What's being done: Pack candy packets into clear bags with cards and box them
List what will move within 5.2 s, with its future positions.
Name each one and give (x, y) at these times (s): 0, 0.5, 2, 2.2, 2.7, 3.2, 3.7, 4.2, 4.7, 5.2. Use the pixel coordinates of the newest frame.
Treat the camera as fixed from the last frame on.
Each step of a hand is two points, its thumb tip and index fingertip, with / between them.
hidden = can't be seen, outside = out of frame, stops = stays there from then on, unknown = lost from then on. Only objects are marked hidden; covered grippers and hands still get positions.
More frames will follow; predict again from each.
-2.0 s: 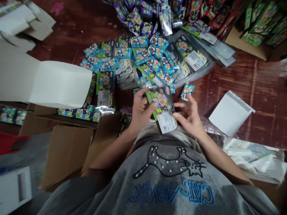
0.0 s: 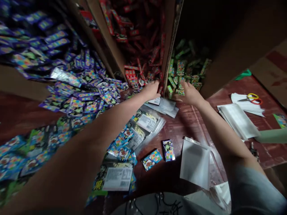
clear bag with green and black card: (110, 178) (110, 178) (110, 178) (110, 178) (104, 189) (130, 213) outside (142, 212) (154, 203) (158, 204)
blue candy packet: (152, 159) (152, 159) (152, 159) (151, 161) (151, 164) (160, 165) (162, 177) (167, 187) hidden hidden
purple candy packet: (169, 150) (169, 150) (169, 150) (169, 150) (169, 150) hidden hidden hidden (178, 174) (176, 190)
green candy packet: (182, 87) (177, 102) (201, 162) (201, 159) (194, 154) stops
left hand: (158, 94)/(160, 85) (163, 93)/(160, 81) (187, 165)/(186, 163) (165, 182)/(170, 161) (131, 191)/(135, 162) (160, 212)/(158, 179) (155, 209)/(148, 178) (162, 203)/(153, 175) (164, 204)/(160, 176) (168, 203)/(164, 178)
right hand: (176, 98)/(177, 86) (172, 103)/(176, 97) (197, 170)/(200, 146) (197, 167)/(195, 144) (152, 171)/(152, 152) (164, 181)/(156, 146) (164, 190)/(159, 161) (169, 196)/(158, 174) (184, 184)/(172, 161) (178, 206)/(163, 180)

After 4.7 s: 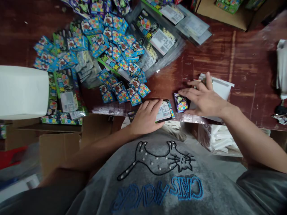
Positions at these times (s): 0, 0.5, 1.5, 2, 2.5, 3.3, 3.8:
clear bag with green and black card: (153, 112) (156, 113) (155, 112) (155, 113) (156, 111) (160, 99) (156, 108)
purple candy packet: (181, 102) (175, 110) hidden hidden hidden hidden hidden
red candy packet: (197, 88) (197, 88) (179, 105) (175, 110) hidden hidden hidden
green candy packet: (207, 87) (207, 87) (188, 108) (182, 109) (179, 110) (175, 83) hidden
left hand: (162, 121)/(163, 100) (165, 121)/(167, 103) (166, 120)/(166, 100) (165, 122)/(168, 103) (166, 121)/(168, 101) (172, 104)/(160, 75) (159, 99)/(157, 92)
right hand: (184, 111)/(179, 90) (174, 122)/(165, 100) (182, 116)/(179, 94) (184, 120)/(177, 99) (181, 117)/(173, 103) (178, 104)/(181, 79) (174, 100)/(178, 94)

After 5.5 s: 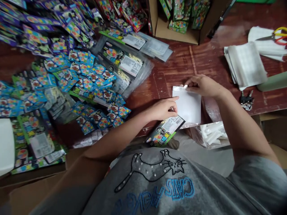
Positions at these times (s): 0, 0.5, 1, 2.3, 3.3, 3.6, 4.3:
clear bag with green and black card: (165, 131) (163, 129) (153, 132) (136, 137) (138, 141) (137, 142) (124, 147)
left hand: (175, 113)/(175, 115) (168, 115)/(170, 112) (158, 120)/(156, 113) (127, 123)/(123, 111) (129, 130)/(131, 127) (129, 134)/(130, 130) (117, 139)/(120, 131)
right hand: (186, 89)/(185, 87) (178, 115)/(177, 101) (162, 117)/(159, 96) (144, 122)/(156, 95) (138, 123)/(137, 101) (142, 122)/(140, 107) (125, 131)/(121, 128)

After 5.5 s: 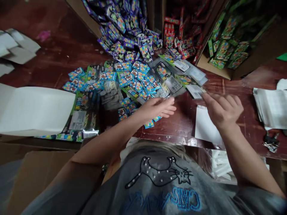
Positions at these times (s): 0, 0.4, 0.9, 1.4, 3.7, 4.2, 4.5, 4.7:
clear bag with green and black card: (189, 87) (173, 120) (168, 129) (133, 137) (165, 126) stops
blue candy packet: hidden hidden hidden (152, 114) (182, 112) stops
purple candy packet: hidden hidden hidden hidden (176, 102) (173, 110) stops
left hand: (175, 98)/(176, 104) (182, 120)/(181, 118) (166, 137)/(165, 134) (124, 133)/(122, 129) (180, 95)/(180, 95) (177, 103)/(178, 102) (176, 100)/(179, 101) (174, 101)/(177, 101)
right hand: (200, 108)/(194, 100) (184, 113)/(185, 102) (174, 135)/(173, 125) (149, 136)/(147, 117) unknown

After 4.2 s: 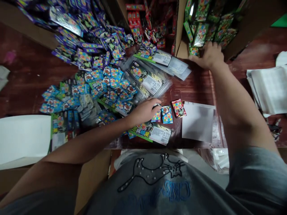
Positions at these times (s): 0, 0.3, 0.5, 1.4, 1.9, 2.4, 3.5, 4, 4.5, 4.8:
clear bag with green and black card: (152, 131) (152, 131) (152, 131) (152, 131) (152, 131) (152, 131) (140, 143) (154, 141) (148, 142) (149, 143)
blue candy packet: (167, 115) (167, 115) (167, 115) (165, 115) (164, 115) hidden (160, 122) (169, 132) (163, 131) hidden
purple candy packet: (156, 114) (156, 114) (155, 115) (166, 116) (172, 117) (177, 115) hidden (175, 117) (168, 124) (164, 140)
red candy packet: (179, 108) (179, 108) (179, 108) (181, 108) (185, 117) (191, 113) (186, 114) (186, 114) (178, 131) (174, 142)
green candy packet: hidden hidden (200, 57) (197, 127) (199, 125) (198, 131) (192, 139) stops
green candy packet: hidden hidden (205, 41) (197, 63) stops
left hand: (159, 106)/(161, 104) (156, 104)/(161, 103) (153, 105)/(158, 104) (181, 118)/(178, 97) (170, 131)/(179, 102) (176, 121)/(183, 99) (145, 155)/(137, 133) (156, 153)/(152, 131) (152, 153)/(147, 133) (152, 153)/(148, 134)
right hand: (190, 54)/(210, 50) (190, 46)/(207, 50) (198, 57)/(214, 48) (193, 134)/(197, 110) (191, 132)/(195, 105) (184, 117)/(193, 106) (161, 136)/(155, 115) (174, 152)/(168, 119) (169, 136)/(164, 113) (168, 150)/(159, 128)

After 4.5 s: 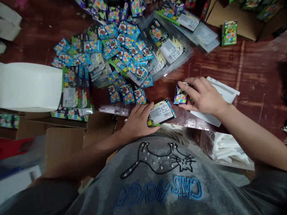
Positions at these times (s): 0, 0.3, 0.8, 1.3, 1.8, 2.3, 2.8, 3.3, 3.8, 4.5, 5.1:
clear bag with green and black card: (154, 115) (154, 117) (156, 118) (159, 116) (164, 114) (160, 116) (154, 114) (170, 106) (165, 109) (172, 111) (177, 109)
purple candy packet: (181, 94) (174, 110) hidden hidden hidden hidden hidden hidden hidden hidden hidden
red candy packet: (191, 103) (184, 113) (180, 115) (179, 113) (180, 111) (179, 112) hidden hidden hidden hidden hidden
green candy packet: (215, 98) (215, 98) (215, 98) (215, 98) (214, 101) (189, 107) (174, 110) (176, 84) hidden hidden hidden
left hand: (157, 125)/(155, 103) (156, 125)/(155, 106) (157, 126)/(159, 106) (161, 126)/(162, 105) (163, 123)/(165, 104) (161, 125)/(163, 104) (156, 124)/(157, 104) (171, 103)/(168, 84) (164, 96)/(163, 88) (176, 92)/(175, 95) (182, 96)/(181, 97)
right hand: (179, 108)/(177, 85) (174, 124)/(169, 99) (177, 130)/(169, 102) (178, 125)/(170, 104) (202, 106)/(225, 93) (187, 120)/(185, 97) (180, 121)/(174, 108) (183, 96)/(181, 88) (177, 101)/(180, 93) (184, 95)/(185, 100) (191, 99)/(190, 101)

